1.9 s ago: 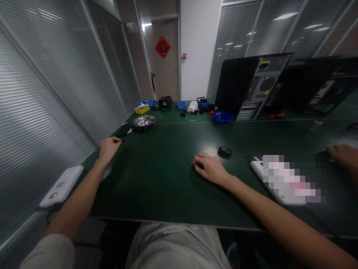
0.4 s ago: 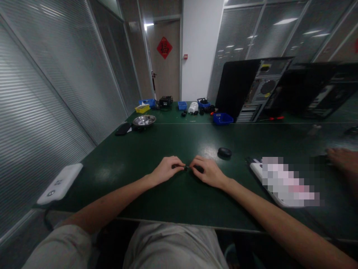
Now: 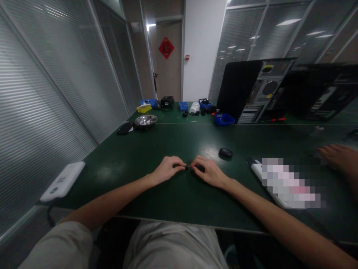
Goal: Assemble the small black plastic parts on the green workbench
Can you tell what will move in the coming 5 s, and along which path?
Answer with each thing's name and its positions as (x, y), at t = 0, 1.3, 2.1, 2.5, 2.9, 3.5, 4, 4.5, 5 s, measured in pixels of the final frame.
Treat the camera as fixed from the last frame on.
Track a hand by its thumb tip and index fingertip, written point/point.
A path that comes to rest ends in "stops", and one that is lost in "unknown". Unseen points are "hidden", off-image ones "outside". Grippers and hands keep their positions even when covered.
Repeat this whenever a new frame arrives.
small black plastic part: (179, 166) (181, 168) (172, 158) (114, 143) (111, 143) (111, 143) (111, 144) (117, 144) (176, 159)
left hand: (185, 169)/(187, 168) (186, 171)/(191, 167) (171, 160)/(174, 157) (116, 144)/(118, 143) (112, 143)/(113, 142) (111, 143)/(113, 142) (111, 144)/(112, 144) (118, 144)/(118, 144) (178, 161)/(178, 161)

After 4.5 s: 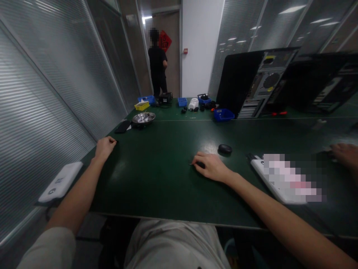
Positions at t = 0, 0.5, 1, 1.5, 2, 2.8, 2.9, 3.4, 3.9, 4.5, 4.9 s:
small black plastic part: (115, 142) (174, 156) (178, 162) (178, 163) (177, 163) (177, 164) (177, 163) (179, 166) (179, 166) (172, 158) (116, 141)
left hand: (116, 142)/(116, 143) (176, 159)/(177, 158) (184, 166)/(185, 162) (183, 167)/(186, 165) (184, 166)/(186, 164) (183, 169)/(185, 165) (182, 165)/(184, 164) (185, 161)/(184, 160) (179, 163)/(179, 164) (171, 160)/(174, 157) (118, 143)/(119, 142)
right hand: (197, 166)/(194, 165) (194, 164)/(193, 164) (194, 165)/(192, 165) (191, 166)/(188, 166) (189, 166)/(187, 166) (194, 162)/(193, 162) stops

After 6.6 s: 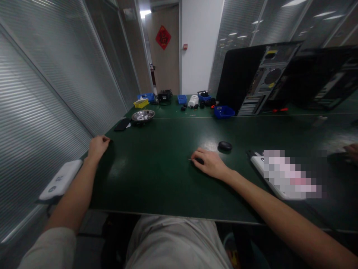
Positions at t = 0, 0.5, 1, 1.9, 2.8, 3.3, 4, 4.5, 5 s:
small black plastic part: (109, 140) (109, 140) (108, 141) (112, 141) (178, 161) (178, 161) (177, 162) stops
left hand: (109, 141)/(109, 140) (110, 142)/(109, 141) (109, 141)/(108, 142) (114, 141)/(114, 140) (184, 165)/(185, 162) (183, 164)/(186, 162) (183, 165)/(187, 163) (183, 166)/(189, 161) (180, 166)/(185, 163)

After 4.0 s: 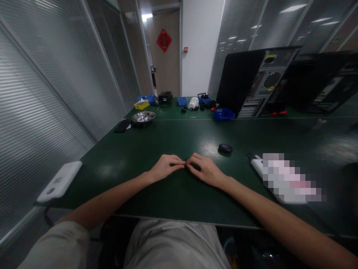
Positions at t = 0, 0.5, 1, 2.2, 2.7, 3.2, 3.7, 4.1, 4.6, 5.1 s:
small black plastic part: (178, 164) (177, 167) (176, 165) (107, 142) (105, 142) (106, 142) (107, 142) (121, 137) (179, 163) (178, 164)
left hand: (184, 167)/(188, 165) (184, 169)/(190, 164) (180, 169)/(185, 165) (110, 143)/(111, 141) (107, 142)/(106, 141) (107, 143)/(107, 141) (106, 142)/(105, 143) (123, 139)/(123, 139) (184, 166)/(184, 165) (183, 166)/(186, 165)

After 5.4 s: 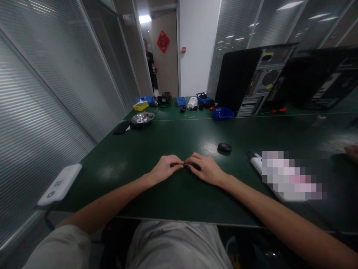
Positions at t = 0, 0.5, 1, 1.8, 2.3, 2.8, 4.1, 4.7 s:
small black plastic part: (177, 164) (177, 164) (176, 164) (160, 150) (102, 145) (101, 145) (178, 164) (176, 165)
left hand: (183, 167)/(186, 166) (184, 167)/(186, 166) (180, 168)/(183, 165) (158, 153)/(162, 149) (103, 148)/(104, 146) (101, 147)/(103, 145) (182, 168)/(182, 167) (181, 168)/(184, 166)

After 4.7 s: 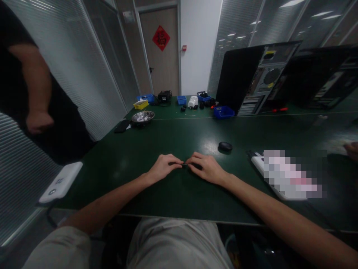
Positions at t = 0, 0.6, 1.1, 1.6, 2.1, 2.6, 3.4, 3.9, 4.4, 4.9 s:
small black plastic part: (177, 164) (176, 164) (177, 164) (176, 163) (176, 164) (171, 162) (134, 140) (103, 141) stops
left hand: (182, 167)/(184, 165) (183, 168)/(185, 166) (182, 167)/(186, 163) (180, 166)/(183, 163) (182, 168)/(185, 165) (175, 167)/(180, 163) (134, 143)/(136, 141) (105, 143)/(104, 141) stops
right hand: (190, 167)/(186, 165) (189, 167)/(185, 164) (190, 166)/(186, 164) (192, 167)/(187, 164) (190, 167)/(184, 165) (192, 166)/(186, 163) (197, 163)/(192, 160) stops

